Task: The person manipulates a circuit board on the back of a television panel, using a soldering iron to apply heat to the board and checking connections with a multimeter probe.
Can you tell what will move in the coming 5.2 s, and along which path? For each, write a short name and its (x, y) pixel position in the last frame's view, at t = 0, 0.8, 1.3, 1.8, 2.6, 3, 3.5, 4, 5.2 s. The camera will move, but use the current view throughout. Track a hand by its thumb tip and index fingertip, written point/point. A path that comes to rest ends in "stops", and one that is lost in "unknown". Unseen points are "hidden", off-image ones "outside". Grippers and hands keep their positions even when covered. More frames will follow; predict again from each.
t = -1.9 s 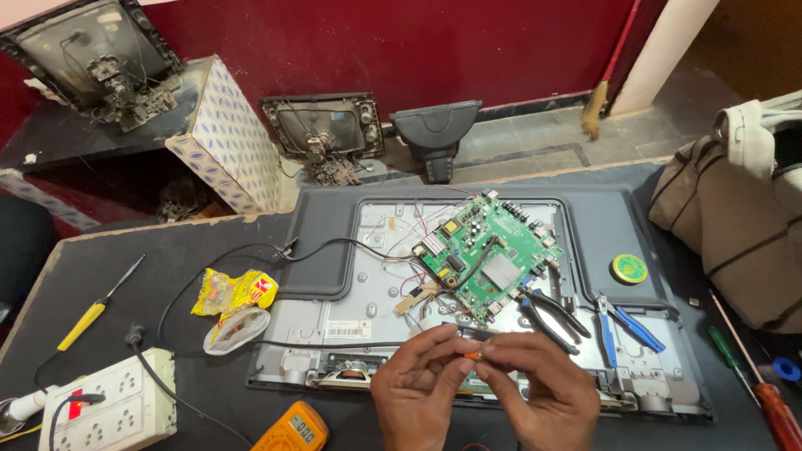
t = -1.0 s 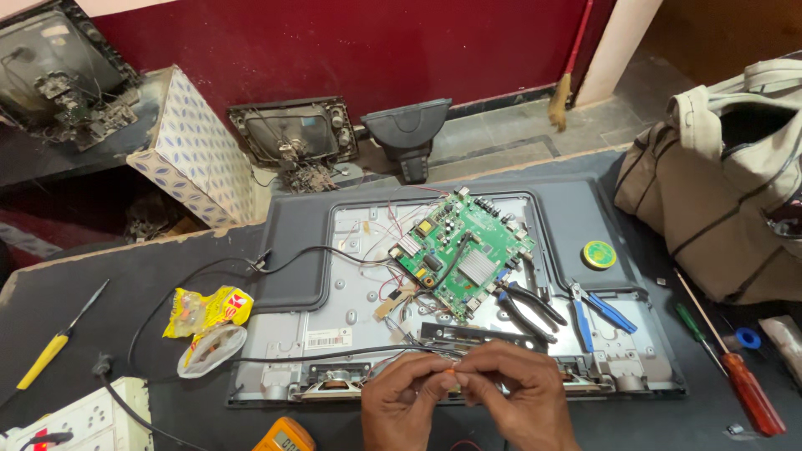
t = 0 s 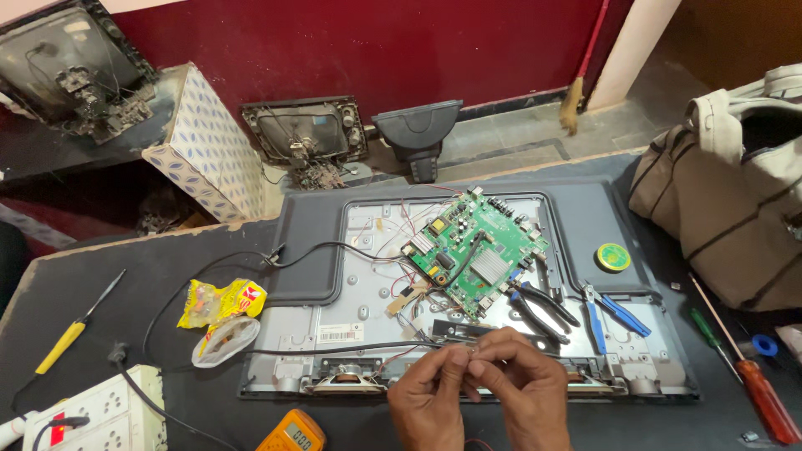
small orange component: (472, 355) (483, 354) (489, 358) (522, 298) (565, 222) hidden hidden hidden (563, 197)
left hand: (461, 351)/(467, 348) (467, 353)/(478, 352) (477, 351)/(489, 354) (465, 358)/(473, 354) (461, 302)/(449, 284) (448, 271)/(429, 252) (445, 228)/(442, 219) (447, 227)/(452, 221) (453, 222)/(454, 216)
right hand: (475, 368)/(479, 363) (496, 354)/(490, 341) (505, 352)/(500, 351) (483, 362)/(481, 355) (585, 231)/(581, 228) (582, 221)/(589, 220) (562, 210)/(574, 192) (528, 216)/(536, 196) (520, 219)/(524, 207)

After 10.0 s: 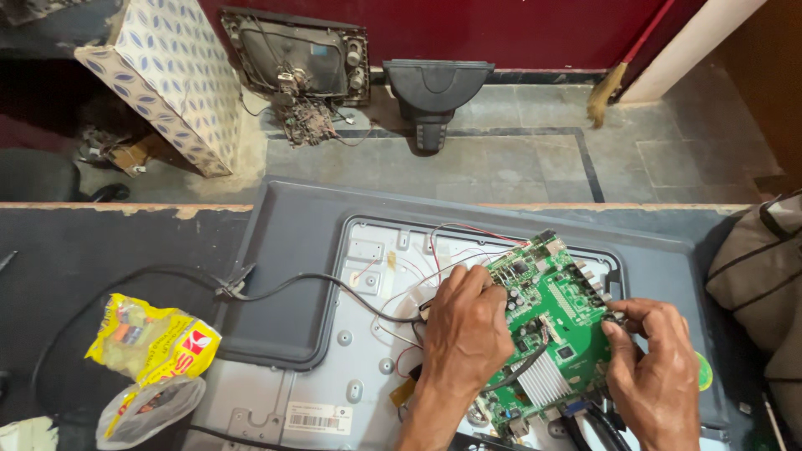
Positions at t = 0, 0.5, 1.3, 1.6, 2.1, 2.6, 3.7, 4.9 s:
green circuit board: (530, 340) (532, 317) (530, 337) (527, 342) (523, 340) stops
left hand: (499, 302)/(498, 307) (500, 262)/(485, 274) (513, 291)/(516, 276) (497, 309)/(494, 300) (490, 315)/(495, 308) (493, 308)/(492, 312) (493, 303)/(500, 299) (490, 301)/(501, 296)
right hand: (608, 325)/(617, 308) (598, 326)/(606, 313) (594, 326)/(599, 314) (598, 324)/(603, 312) (593, 324)/(598, 311) stops

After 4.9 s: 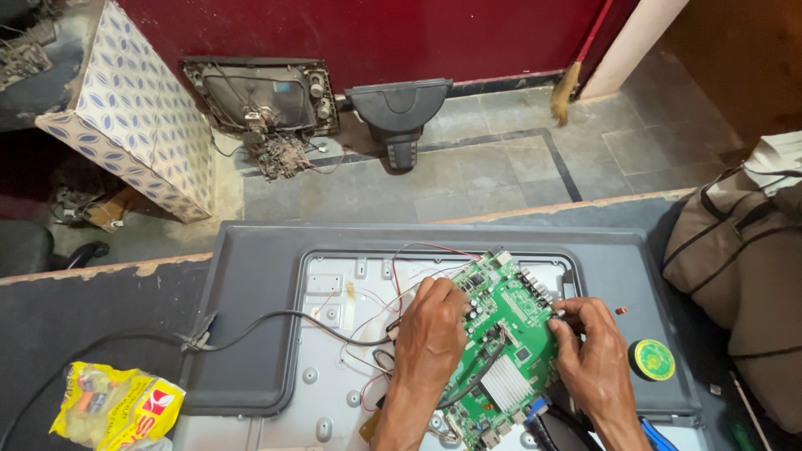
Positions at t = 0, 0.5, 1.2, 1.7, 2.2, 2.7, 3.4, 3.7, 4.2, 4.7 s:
left hand: (454, 311)/(464, 305) (452, 311)/(462, 302) (441, 306)/(444, 290) (452, 322)/(452, 324) (458, 315)/(456, 324) (456, 315)/(456, 324) (461, 313)/(457, 323) (453, 313)/(457, 304) (449, 325)/(467, 284) (453, 329)/(467, 286)

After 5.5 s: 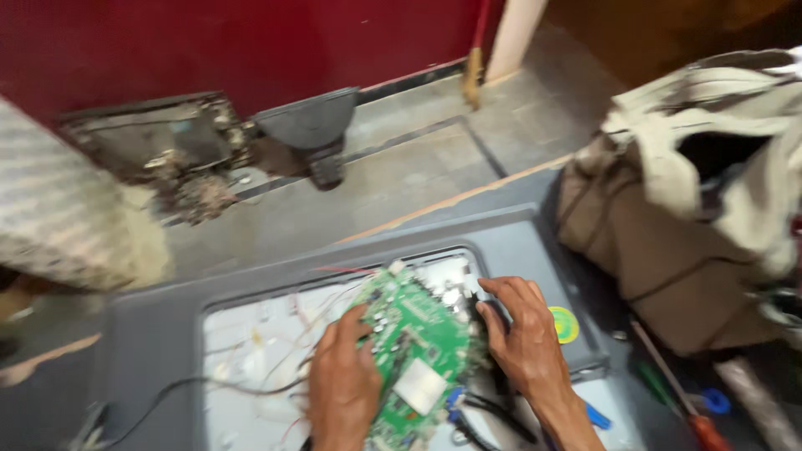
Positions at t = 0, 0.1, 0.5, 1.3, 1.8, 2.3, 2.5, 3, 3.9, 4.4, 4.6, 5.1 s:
green-handled screwdriver: (663, 395) (663, 395) (656, 369) (507, 335) (396, 328) (393, 329) (394, 330) (395, 331) (404, 328) (396, 332) stops
right hand: (483, 307)/(483, 283) (527, 300)/(524, 282) (670, 375)/(674, 363) (506, 337)/(524, 323) (401, 336)/(411, 317) (397, 338)/(406, 320) (398, 340)/(405, 320) (399, 339)/(404, 323) (408, 336)/(417, 320) (403, 339)/(408, 321) stops

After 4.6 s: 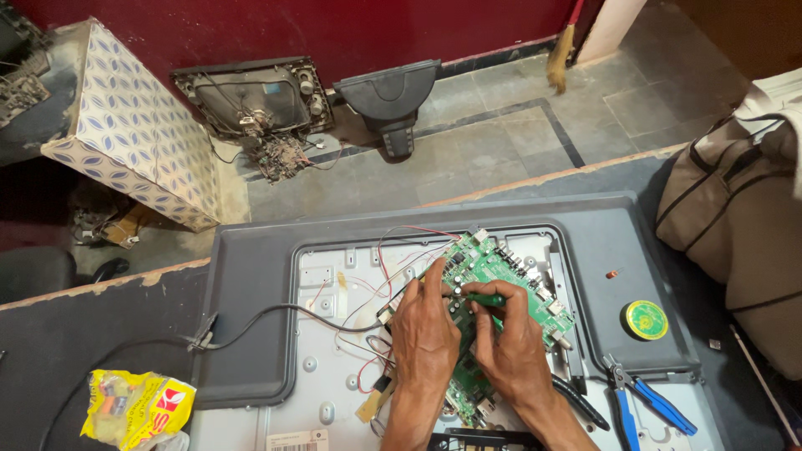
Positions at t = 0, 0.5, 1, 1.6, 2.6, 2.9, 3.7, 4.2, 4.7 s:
green-handled screwdriver: (475, 297) (476, 299) (480, 296) (482, 294) hidden hidden (767, 395) (762, 418) (762, 418)
round green and yellow tin: (647, 319) (647, 319) (647, 319) (647, 319) (647, 319) (647, 319) (647, 319) (649, 324) outside
left hand: (440, 305)/(438, 258) (441, 307)/(437, 259) (442, 306)/(436, 259) (444, 303)/(435, 255) (490, 248)/(489, 217) (613, 176)/(588, 97) (439, 448)/(435, 426) outside/(515, 444) outside
right hand: (479, 306)/(487, 288) (478, 307)/(487, 289) (481, 303)/(493, 286) (481, 303)/(494, 287) (622, 316)/(649, 298) (705, 374)/(725, 349) (762, 399)/(773, 388) (641, 340)/(640, 306) outside

